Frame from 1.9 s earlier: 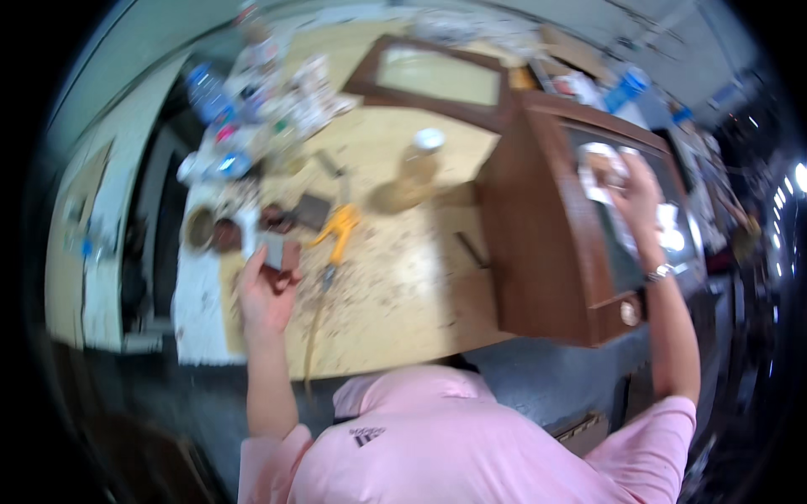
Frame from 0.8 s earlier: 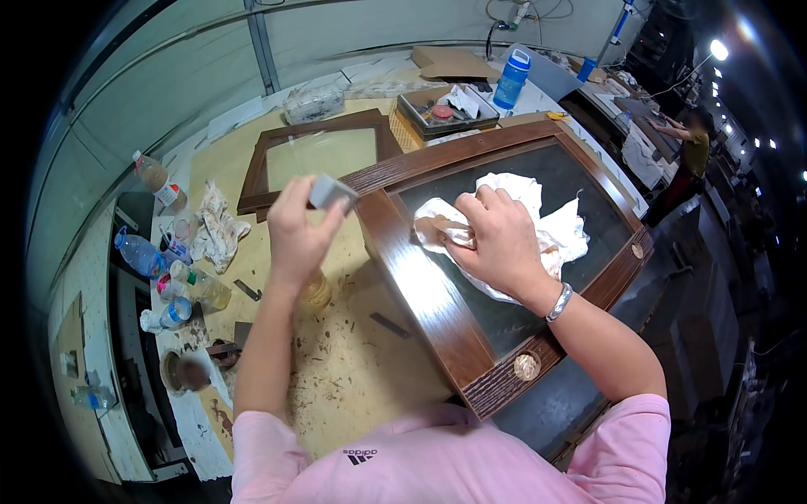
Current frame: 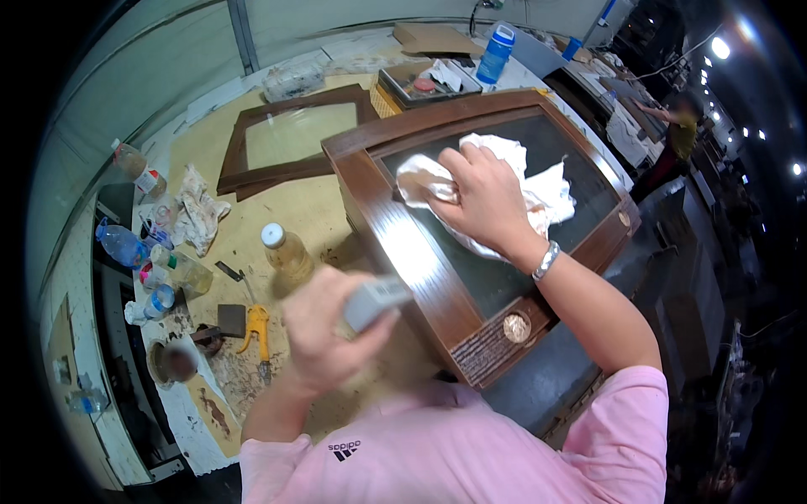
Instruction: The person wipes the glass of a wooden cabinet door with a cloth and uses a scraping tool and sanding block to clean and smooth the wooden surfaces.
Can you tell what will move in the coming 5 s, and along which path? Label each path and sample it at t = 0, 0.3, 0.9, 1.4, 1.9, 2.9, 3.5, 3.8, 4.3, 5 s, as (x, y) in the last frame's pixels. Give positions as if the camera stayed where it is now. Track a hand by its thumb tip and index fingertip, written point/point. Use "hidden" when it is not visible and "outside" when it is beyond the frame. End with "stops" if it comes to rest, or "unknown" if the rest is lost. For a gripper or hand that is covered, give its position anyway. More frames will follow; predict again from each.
gray sanding block: (376, 302) (407, 356) (359, 346) (345, 243) (374, 85) (362, 102) (368, 102) (355, 103) (360, 102) (380, 81)
stained white cloth: (494, 195) (494, 190) (497, 196) (454, 321) (451, 317) (296, 163) (391, 297) (318, 149) (407, 391) (303, 211)
left hand: (377, 288)/(363, 268) (414, 342)/(400, 325) (354, 369)/(345, 320) (327, 287)/(354, 239) (450, 366)/(449, 337) (288, 151)/(281, 136) (414, 333)/(420, 272) (344, 171)/(335, 143) (380, 378)/(380, 326) (302, 213)/(276, 180)
right hand: (435, 197)/(449, 175) (432, 188)/(446, 168) (410, 191)/(436, 175) (357, 295)/(339, 256) (378, 105)/(386, 99) (366, 126)/(381, 113) (374, 127)/(387, 114) (367, 126)/(383, 114) (370, 122)/(385, 111) (374, 98)/(382, 96)

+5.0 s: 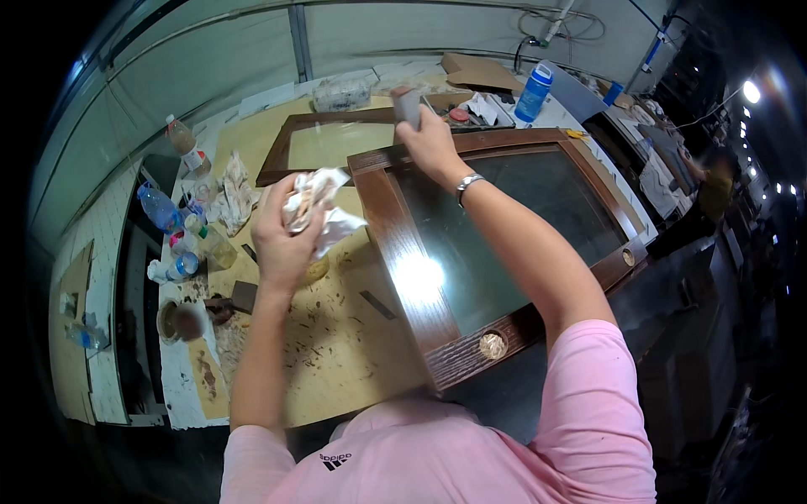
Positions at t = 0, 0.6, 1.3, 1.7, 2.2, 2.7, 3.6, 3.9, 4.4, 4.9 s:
gray sanding block: (406, 108) (382, 152) (331, 203) (334, 203) (317, 148) (378, 350) (274, 372) (331, 368) (390, 336) (413, 428)
stained white cloth: (320, 208) (453, 265) (487, 228) (483, 227) (483, 223) (484, 224) (577, 280) (521, 295) (529, 304) (603, 212)
left hand: (319, 209)/(303, 178) (349, 160)/(371, 156) (337, 208)/(325, 187) (343, 208)/(329, 193) (327, 144)/(314, 143) (390, 358)/(373, 329) (271, 383)/(245, 344) (332, 382)/(296, 343) (400, 353)/(356, 308) (417, 438)/(384, 430)
right hand: (399, 123)/(408, 122) (369, 202)/(358, 141) (494, 227)/(499, 200) (493, 227)/(496, 200) (492, 225)/(495, 200) (488, 217)/(494, 195) (592, 271)/(576, 253) (537, 336)/(533, 299) (539, 334)/(541, 309) (598, 205)/(589, 192)

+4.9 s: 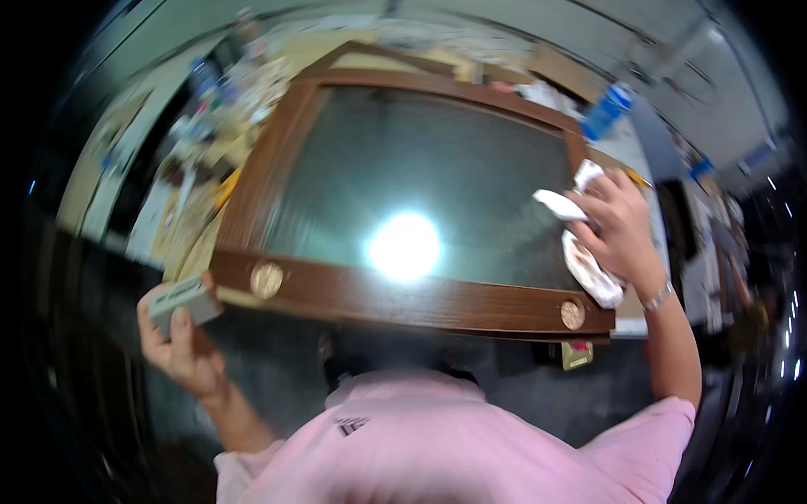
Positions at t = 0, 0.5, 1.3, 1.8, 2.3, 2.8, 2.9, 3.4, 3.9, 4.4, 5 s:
gray sanding block: (184, 306) (278, 346) (513, 390) (626, 385) (613, 357) (620, 284) (614, 274) (598, 161) (649, 163) (681, 242) (603, 314)
stained white cloth: (584, 237) (582, 269) (587, 277) (647, 272) (632, 303) (615, 344) (615, 348) (607, 366) (633, 329) (668, 330) (590, 222)
left hand: (175, 311)/(164, 288) (289, 337)/(261, 337) (518, 381)/(516, 378) (615, 396)/(627, 374) (598, 368)/(626, 340) (609, 303)/(627, 276) (607, 285)/(622, 258) (596, 185)/(591, 157) (655, 153)/(638, 149) (677, 313)/(657, 244) (573, 237)/(605, 212)
right hand: (580, 224)/(573, 200) (582, 266)/(580, 241) (589, 241)/(592, 232) (659, 242)/(657, 236) (640, 276)/(640, 272) (624, 320)/(625, 320) (625, 326)/(627, 327) (616, 348)/(617, 351) (638, 307)/(646, 277) (674, 257)/(677, 203) (598, 330)/(612, 291)

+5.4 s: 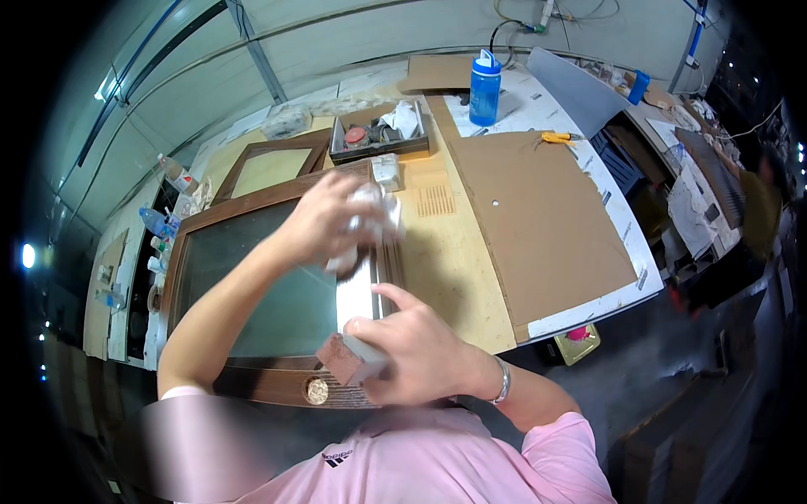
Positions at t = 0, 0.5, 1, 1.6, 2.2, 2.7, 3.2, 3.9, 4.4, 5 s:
gray sanding block: (351, 359) (407, 266) (385, 253) (374, 244) (259, 335) (189, 267) (295, 255) (331, 297) (322, 161) (133, 279)
stained white cloth: (366, 224) (352, 354) (338, 371) (289, 334) (209, 330) (292, 365) (380, 388) (461, 384) (475, 379) (369, 347)
left hand: (368, 238)/(384, 217) (338, 396)/(357, 376) (362, 428)/(372, 417) (319, 388)/(313, 359) (256, 378)/(244, 367) (193, 280)/(187, 256) (282, 261)/(291, 250) (309, 292)/(330, 294) (312, 168)/(326, 152) (134, 287)/(133, 279)
right hand: (371, 379)/(351, 338) (387, 316)/(371, 274) (382, 293)/(371, 270) (355, 298)/(344, 266) (241, 411)/(242, 399) (301, 387)/(293, 376) (377, 411)/(367, 390) (456, 391)/(465, 381) (471, 388)/(480, 377) (372, 361)/(372, 350)

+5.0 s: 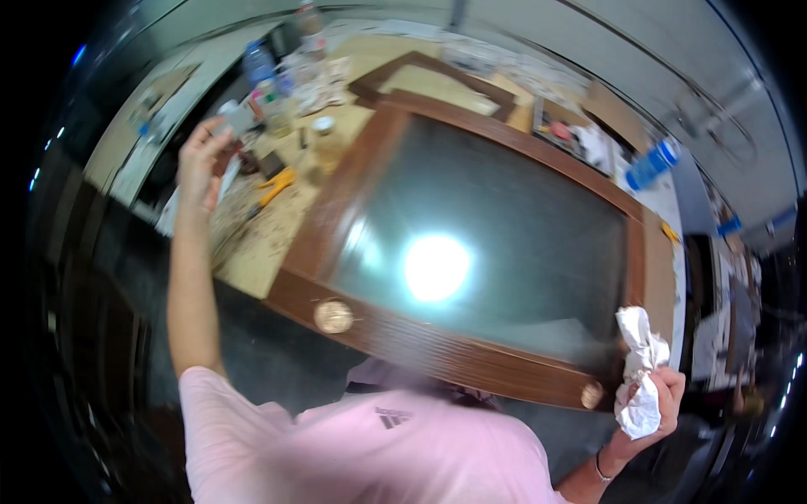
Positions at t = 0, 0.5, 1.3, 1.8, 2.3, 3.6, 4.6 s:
gray sanding block: (236, 121) (272, 248) stops
stained white cloth: (641, 372) (627, 344) (633, 308) (628, 286) (619, 354) (644, 346) (644, 348)
yellow air blow gun: (277, 184) (277, 184) (163, 228) (323, 421) (399, 474) (389, 422) (404, 404)
wooden glass cabinet door with hinge holes: (482, 239) (482, 239) (482, 239) (482, 239) (482, 239) (494, 218) (492, 217)
left hand: (228, 133)/(229, 121) (274, 240)/(270, 236) (188, 236)/(180, 199) (322, 432)/(306, 409) (395, 485)/(392, 463) (391, 437)/(381, 416) (398, 416)/(390, 398)
right hand: (638, 382)/(646, 375) (625, 363)/(632, 349) (639, 331)/(632, 315) (606, 303)/(609, 301) (587, 382)/(595, 369) (619, 372)/(620, 358) (622, 371)/(620, 361)

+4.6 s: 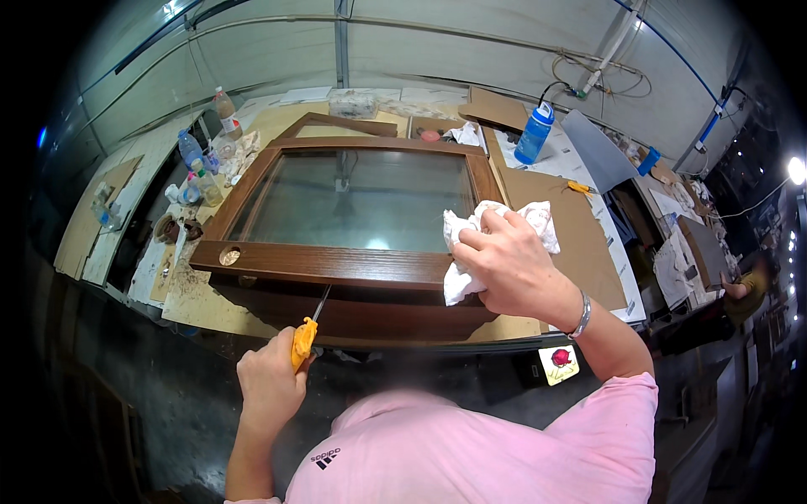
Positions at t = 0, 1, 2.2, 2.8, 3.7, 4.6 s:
stained white cloth: (493, 242) (491, 252) (489, 251) (484, 252) (486, 248) (473, 283)
yellow air blow gun: (304, 341) (251, 228) (308, 174) (322, 288) (205, 289) (284, 254)
left hand: (304, 357)/(289, 333) (251, 253)/(235, 242) (295, 195)/(284, 187) (303, 310)/(289, 289) (217, 298)/(205, 295) (284, 275)/(289, 261)
right hand: (485, 271)/(471, 259) (486, 286)/(466, 266) (480, 283)/(460, 267) (482, 283)/(464, 268) (497, 297)/(476, 271) (482, 305)/(474, 280)

